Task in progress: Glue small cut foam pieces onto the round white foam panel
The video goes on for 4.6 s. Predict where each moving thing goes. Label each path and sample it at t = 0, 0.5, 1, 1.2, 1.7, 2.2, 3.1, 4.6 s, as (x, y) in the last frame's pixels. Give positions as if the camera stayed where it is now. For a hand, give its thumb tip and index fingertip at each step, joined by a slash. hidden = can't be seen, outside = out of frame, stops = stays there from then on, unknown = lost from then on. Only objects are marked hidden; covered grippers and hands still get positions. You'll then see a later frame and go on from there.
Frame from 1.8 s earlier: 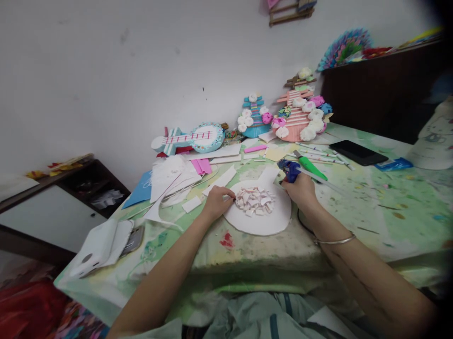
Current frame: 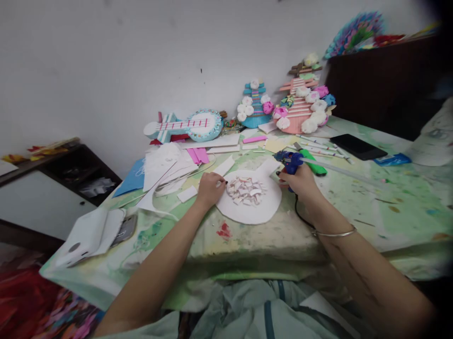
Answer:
blue hot glue gun: (298, 159) (316, 153) (323, 149) (314, 153) (302, 156) stops
left hand: (224, 181)/(225, 183) (298, 216)/(286, 212) (263, 186)/(264, 190) (242, 180)/(248, 183) (239, 182)/(244, 181) (240, 184)/(243, 180) (238, 186)/(247, 186) (243, 196)/(242, 196)

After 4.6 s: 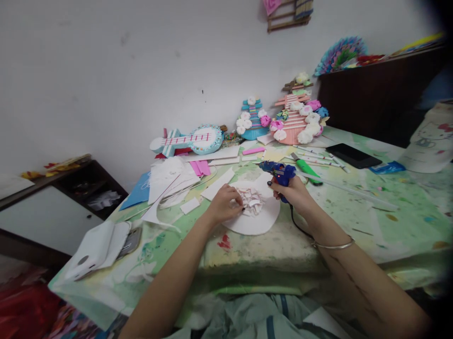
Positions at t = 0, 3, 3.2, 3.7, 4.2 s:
blue hot glue gun: (282, 174) (416, 208) stops
green utility knife: (308, 170) (308, 170) (308, 170) (308, 170) (297, 162)
left hand: (243, 207)/(241, 207) (204, 190)/(201, 190) (212, 191)/(208, 189) (206, 186)/(206, 185) (203, 182)/(201, 178)

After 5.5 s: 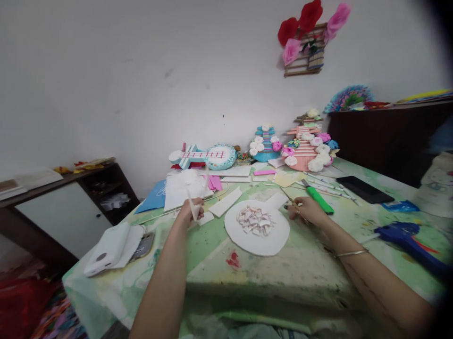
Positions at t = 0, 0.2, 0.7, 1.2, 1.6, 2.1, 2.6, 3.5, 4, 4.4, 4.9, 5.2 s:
round white foam panel: (257, 225) (257, 225) (260, 209) stops
long tapered white foam offcut: (193, 209) (204, 213) (226, 209) (231, 221) (245, 231) (247, 237) (244, 239) (240, 242) (237, 240) (232, 238) (228, 238) (232, 241)
left hand: (202, 198)/(203, 200) (215, 211)/(217, 214) (231, 203)/(228, 204) (238, 206)/(234, 207) (257, 222)/(251, 220) (261, 226)/(258, 218) (259, 229)/(258, 203) (258, 232)/(260, 208) (254, 221)/(257, 206) (250, 221)/(254, 204) (249, 222)/(254, 205) (252, 226)/(256, 209)
right hand: (286, 206)/(292, 210) (284, 206)/(289, 209) (287, 201)/(290, 202) (282, 203)/(287, 212) (280, 203)/(281, 213) (277, 202)/(281, 215) (276, 203)/(279, 216) (276, 203)/(279, 219) (277, 201)/(281, 218) (282, 198)/(279, 217) (285, 198)/(281, 219) (278, 202)/(279, 217)

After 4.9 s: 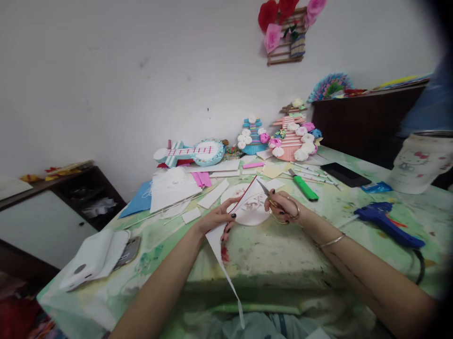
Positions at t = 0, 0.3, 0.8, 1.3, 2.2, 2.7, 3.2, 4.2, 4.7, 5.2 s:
long tapered white foam offcut: (216, 234) (220, 237) (226, 240) (223, 241) (194, 237) (196, 235) (204, 237) (210, 229) (235, 235) (235, 236)
left hand: (236, 216)/(242, 199) (240, 220)/(244, 202) (245, 225)/(247, 204) (244, 226)/(247, 209) (220, 229)/(233, 211) (219, 223)/(228, 205) (226, 223)/(233, 203) (227, 210)/(230, 192) (251, 209)/(254, 206) (250, 211)/(254, 208)
right hand: (271, 189)/(269, 210) (264, 194)/(266, 208) (261, 195)/(265, 207) (263, 197)/(266, 211) (277, 204)/(285, 224) (269, 207)/(287, 210) unknown

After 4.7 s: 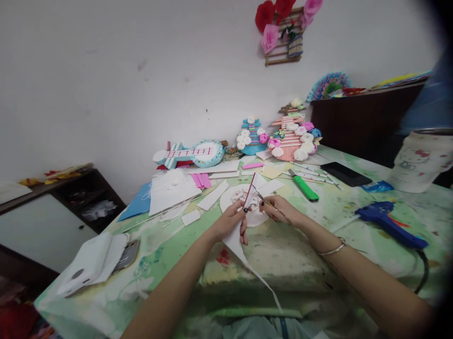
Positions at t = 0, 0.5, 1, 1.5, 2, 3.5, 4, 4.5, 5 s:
gold-handled scissors: (267, 203) (267, 204) (267, 205) (265, 206) (261, 209) (269, 198) (264, 205) (264, 205) (259, 210)
long tapered white foam offcut: (234, 237) (234, 238) (232, 241) (230, 239) (233, 231) (211, 199) (221, 198) (220, 198) (228, 200)
left hand: (250, 210)/(253, 208) (249, 212)/(253, 209) (251, 215)/(256, 209) (247, 216)/(253, 210) (243, 207)/(242, 206) (219, 192)/(217, 197) (237, 200)/(229, 194) (231, 198)/(226, 194) (240, 203)/(237, 204)
right hand: (257, 203)/(262, 214) (258, 203)/(268, 218) (257, 203)/(266, 218) (256, 205)/(270, 220) (256, 213)/(268, 220) (264, 196)/(268, 214) (258, 205)/(269, 220) (259, 205)/(268, 219) (252, 215)/(266, 222)

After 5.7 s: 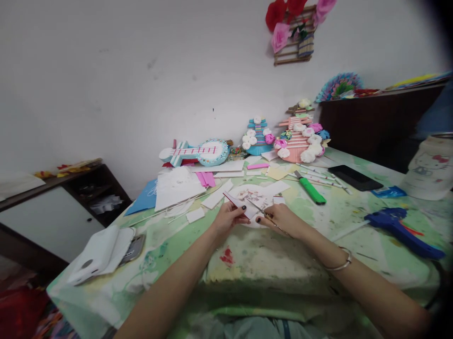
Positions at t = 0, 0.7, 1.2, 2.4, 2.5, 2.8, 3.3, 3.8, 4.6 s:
long tapered white foam offcut: (239, 203) (237, 203) (232, 199) (247, 213) (246, 212) (244, 213) (246, 206) (247, 208) (246, 210)
left hand: (249, 208)/(247, 207) (243, 205)/(232, 193) (237, 199)/(231, 197) (249, 207)/(251, 204) (249, 207)/(251, 204) (248, 206)/(249, 206) (248, 204)/(247, 199) (249, 205)/(245, 203) (251, 207)/(247, 206)

